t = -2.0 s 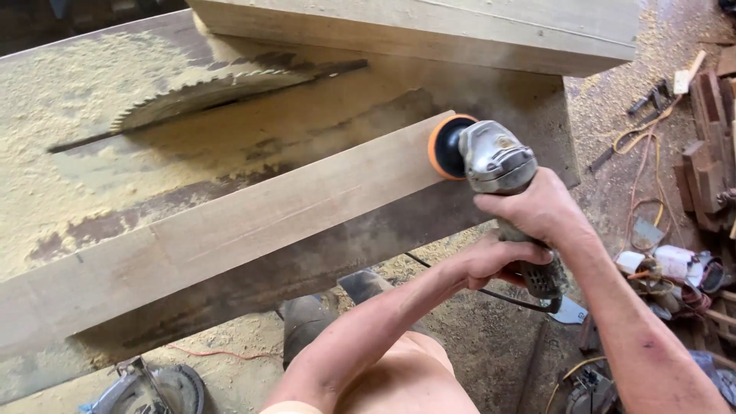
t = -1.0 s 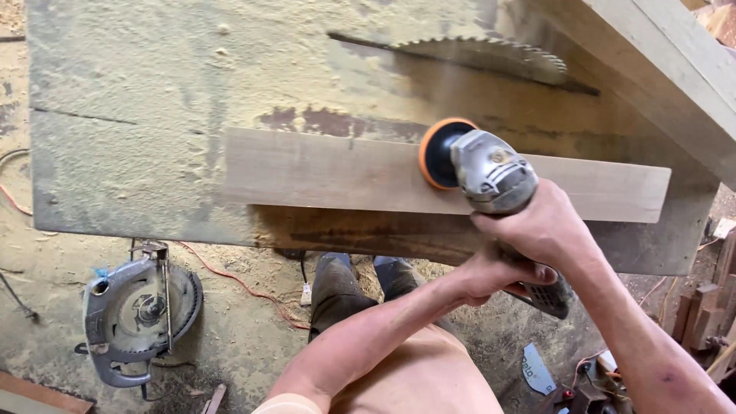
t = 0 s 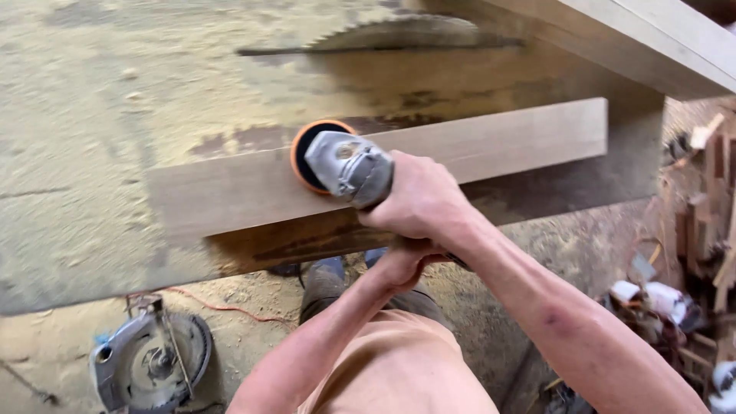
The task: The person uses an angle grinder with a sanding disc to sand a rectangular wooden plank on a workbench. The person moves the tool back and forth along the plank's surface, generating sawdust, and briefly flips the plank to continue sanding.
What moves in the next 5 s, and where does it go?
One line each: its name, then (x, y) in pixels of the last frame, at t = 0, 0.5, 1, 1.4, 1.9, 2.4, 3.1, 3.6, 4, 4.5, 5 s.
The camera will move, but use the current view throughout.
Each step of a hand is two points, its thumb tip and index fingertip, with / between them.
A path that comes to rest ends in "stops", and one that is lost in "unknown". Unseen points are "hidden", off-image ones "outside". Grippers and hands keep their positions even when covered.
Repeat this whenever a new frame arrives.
angle grinder with orange sanding disc: (368, 182) (520, 162) (636, 143) (635, 175) (495, 184) (344, 200) (282, 216) (226, 225) (345, 202) (566, 162) (463, 166)
left hand: (458, 238)/(456, 225) (576, 230)/(568, 222) (675, 214)/(649, 214) (653, 246)/(632, 241) (536, 260)/(543, 245) (422, 261)/(434, 230) (372, 262)/(387, 233) (324, 256)/(342, 232) (431, 254)/(435, 233) (594, 238)/(587, 231) (499, 248)/(505, 238)
right hand: (352, 215)/(379, 185) (501, 185)/(518, 173) (607, 159)/(615, 157) (613, 186)/(619, 185) (472, 213)/(484, 213) (303, 258)/(334, 229) (258, 271)/(277, 240) (207, 281)/(225, 244) (308, 262)/(340, 226) (533, 185)/(543, 178) (437, 194)/(449, 189)

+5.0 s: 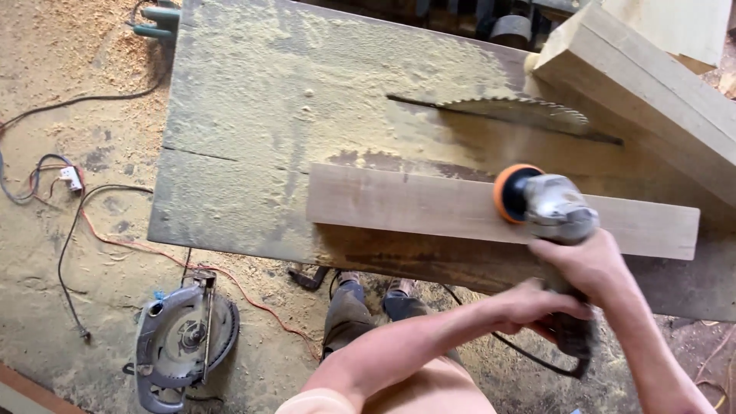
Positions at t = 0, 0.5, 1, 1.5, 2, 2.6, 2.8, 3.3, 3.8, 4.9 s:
angle grinder with orange sanding disc: (563, 230) (418, 199) (370, 199) (520, 214) (658, 243) outside (715, 283) (544, 263) (408, 224) (475, 246)
left hand: (588, 314)/(590, 308) (468, 272)/(477, 263) (435, 262)/(441, 253) (556, 295)/(552, 293) (685, 322)/(661, 319) outside/(733, 350) outside/(703, 365) (575, 348)/(575, 334) (468, 294)/(476, 278) (529, 328)/(524, 309)
right hand: (535, 248)/(544, 247) (378, 228)/(408, 215) (337, 228)/(371, 211) (486, 229)/(507, 230) (622, 248)/(636, 252) (697, 279)/(705, 280) (673, 287)/(680, 289) (511, 279)/(524, 273) (373, 260)/(399, 243) (456, 270)/(473, 259)

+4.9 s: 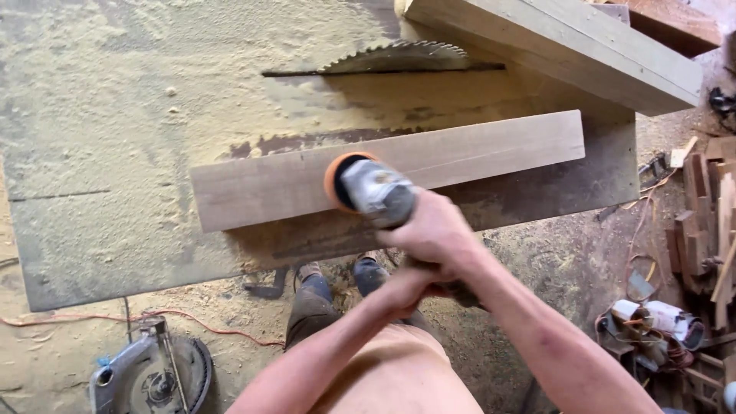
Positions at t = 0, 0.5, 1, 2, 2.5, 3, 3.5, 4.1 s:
angle grinder with orange sanding disc: (392, 205) (545, 192) (420, 200) (327, 183) (502, 152) (610, 177) (461, 199) (229, 234)
left hand: (461, 265)/(457, 249) (567, 259)/(556, 265) (469, 268)/(471, 252) (406, 233)/(414, 221) (549, 221)/(541, 218) (636, 236)/(620, 248) (508, 270)/(507, 262) (331, 277)/(341, 256)
right hand: (374, 235)/(391, 218) (516, 207)/(524, 206) (388, 226)/(413, 213) (318, 216)/(336, 191) (480, 171)/(492, 164) (581, 189)/(589, 190) (435, 228)/(446, 221) (223, 276)/(246, 244)

